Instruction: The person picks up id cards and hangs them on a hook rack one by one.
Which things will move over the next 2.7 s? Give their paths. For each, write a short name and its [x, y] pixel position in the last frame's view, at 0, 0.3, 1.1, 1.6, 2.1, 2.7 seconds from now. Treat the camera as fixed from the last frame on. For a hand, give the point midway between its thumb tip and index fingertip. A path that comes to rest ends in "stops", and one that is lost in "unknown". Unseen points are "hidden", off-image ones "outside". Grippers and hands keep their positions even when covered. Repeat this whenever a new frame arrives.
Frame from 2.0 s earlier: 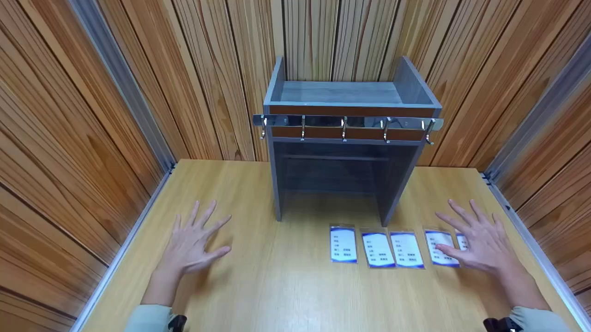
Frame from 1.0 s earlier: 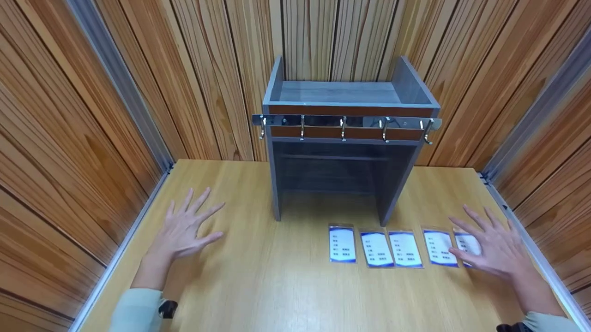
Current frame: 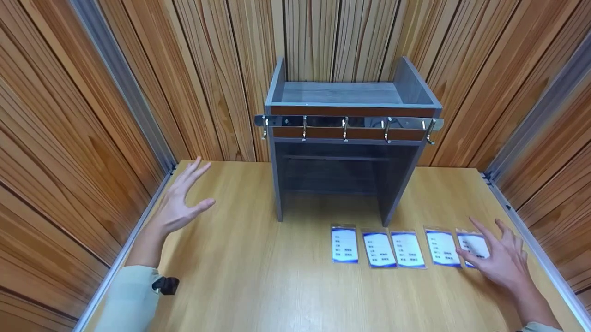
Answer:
left hand: [216, 182] [215, 175] [224, 158] [234, 146] [238, 141] [249, 132]
right hand: [469, 233] [470, 233] [478, 238] stops

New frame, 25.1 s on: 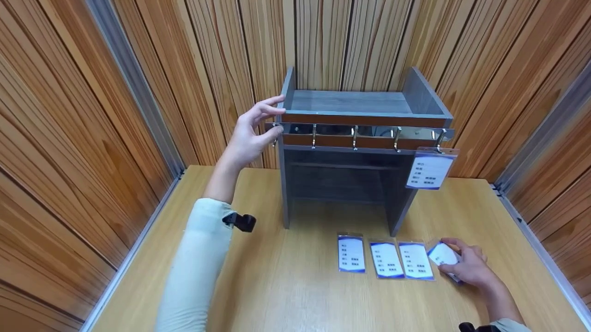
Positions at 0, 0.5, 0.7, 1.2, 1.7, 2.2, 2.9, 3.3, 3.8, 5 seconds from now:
blue and white ID card in clear sleeve: [447, 259] [447, 258] [446, 257] [448, 253] [449, 245] [447, 242] [444, 235] [437, 234] [429, 230] [405, 212]
right hand: [445, 252] [444, 252] [445, 251] [450, 246] [452, 242] [450, 240] [445, 237] [440, 236] [432, 232] [405, 209]

